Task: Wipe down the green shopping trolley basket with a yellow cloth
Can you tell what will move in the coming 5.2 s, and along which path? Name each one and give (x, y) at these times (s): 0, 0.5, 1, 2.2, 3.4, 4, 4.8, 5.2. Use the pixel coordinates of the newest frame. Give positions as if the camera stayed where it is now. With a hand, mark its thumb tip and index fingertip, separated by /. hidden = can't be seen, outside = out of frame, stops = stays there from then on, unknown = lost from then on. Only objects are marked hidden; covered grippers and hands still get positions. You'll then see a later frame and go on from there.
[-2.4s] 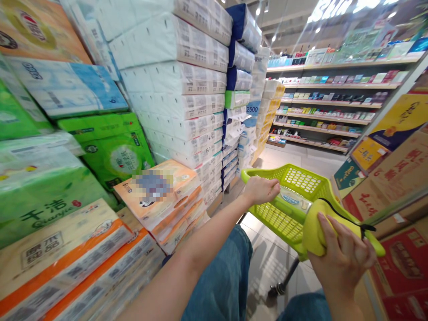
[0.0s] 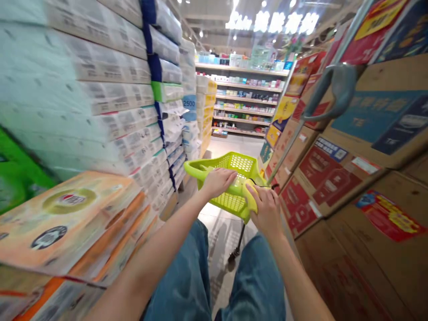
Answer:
yellow cloth with black trim: (254, 194) (241, 190) (262, 196) (265, 199) (257, 199) (276, 203) (245, 198) (254, 197)
left hand: (237, 175)/(236, 178) (230, 173)/(230, 174) (232, 197)/(232, 178) (220, 190)/(228, 181) stops
right hand: (249, 201)/(245, 184) (233, 200)/(234, 181) (258, 199)/(256, 185) (259, 208)/(257, 190) (247, 210)/(245, 190) (274, 210)/(275, 194) (242, 209)/(239, 186) (250, 206)/(247, 185)

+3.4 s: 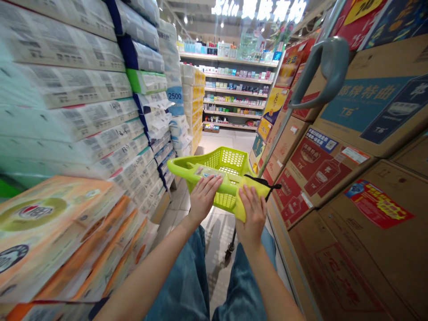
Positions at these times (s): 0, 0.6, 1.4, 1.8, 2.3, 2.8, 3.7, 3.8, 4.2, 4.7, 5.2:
yellow cloth with black trim: (251, 196) (270, 199) (238, 196) (248, 194) (253, 198) (226, 195) (229, 195) (236, 196) (263, 198) (238, 196) (247, 198)
right hand: (240, 208)/(237, 188) (269, 206)/(269, 190) (236, 208)/(231, 184) (243, 204)/(239, 181) (251, 207)/(249, 187) (222, 211)/(219, 185) (224, 213)/(217, 189) (232, 215)/(224, 191) (261, 200)/(257, 184) (233, 215)/(226, 189) (240, 210)/(237, 188)

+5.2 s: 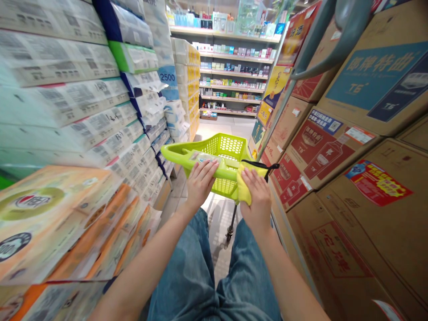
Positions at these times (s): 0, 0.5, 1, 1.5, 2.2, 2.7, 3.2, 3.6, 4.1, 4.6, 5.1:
yellow cloth with black trim: (249, 181) (256, 182) (232, 180) (264, 180) (236, 183) (267, 179) (225, 176) (267, 179) (227, 178) (267, 180) (224, 182)
right hand: (243, 193)/(240, 171) (251, 197)/(249, 176) (225, 197)/(221, 172) (261, 179)/(257, 168) (229, 201)/(225, 177) (264, 175)/(259, 170) (217, 192)/(217, 167) (265, 178)/(265, 170) (221, 197)/(217, 173) (266, 181)/(264, 173) (216, 202)/(213, 175)

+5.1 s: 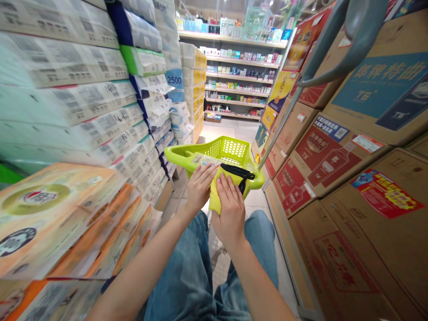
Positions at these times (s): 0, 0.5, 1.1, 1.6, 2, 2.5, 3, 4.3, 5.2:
yellow cloth with black trim: (227, 185) (268, 185) (231, 183) (230, 180) (228, 178) (271, 185) (232, 183) hidden (269, 188)
right hand: (218, 206)/(216, 179) (266, 187)/(265, 172) (226, 205)/(220, 178) unknown

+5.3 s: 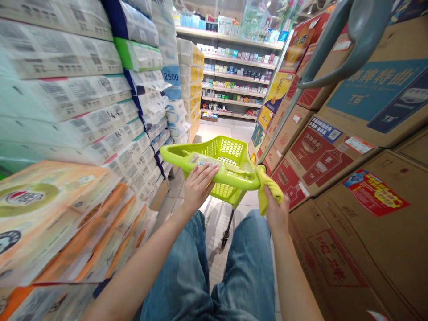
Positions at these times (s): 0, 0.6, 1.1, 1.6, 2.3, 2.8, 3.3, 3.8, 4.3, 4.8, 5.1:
yellow cloth with black trim: (267, 187) (239, 189) (247, 186) (256, 189) (229, 181) (263, 181) (254, 181) (264, 179) (236, 185) (266, 184) (240, 190)
left hand: (214, 179)/(220, 168) (212, 179)/(218, 168) (213, 178)/(219, 167) (214, 177)/(220, 166) (213, 176)/(219, 165) (216, 180)/(223, 164) (220, 190)/(230, 173) stops
right hand: (266, 187)/(263, 177) (237, 205)/(230, 186) (241, 198)/(238, 178) (252, 204)/(254, 184) (220, 199)/(219, 175) (261, 184)/(259, 170) (245, 193)/(244, 171) (262, 180)/(255, 170) (227, 205)/(226, 178) (262, 183)/(259, 171) (232, 208)/(233, 184)

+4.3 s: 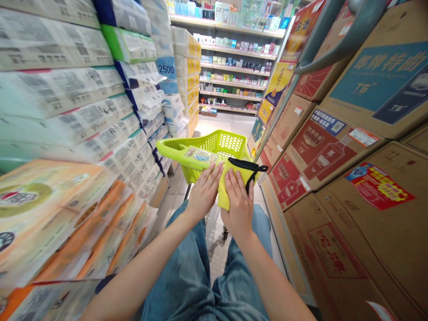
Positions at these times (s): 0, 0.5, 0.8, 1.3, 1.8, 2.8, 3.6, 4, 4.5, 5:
yellow cloth with black trim: (235, 181) (266, 179) (239, 185) (266, 180) (247, 185) (268, 181) (267, 177) (239, 183) (239, 180) (240, 177)
right hand: (226, 201)/(224, 174) (262, 178)/(259, 166) (231, 204)/(231, 180) (263, 182)/(261, 166) (239, 203)/(238, 179) (268, 188)/(269, 172) (264, 177)/(261, 165) (230, 203)/(226, 178) unknown

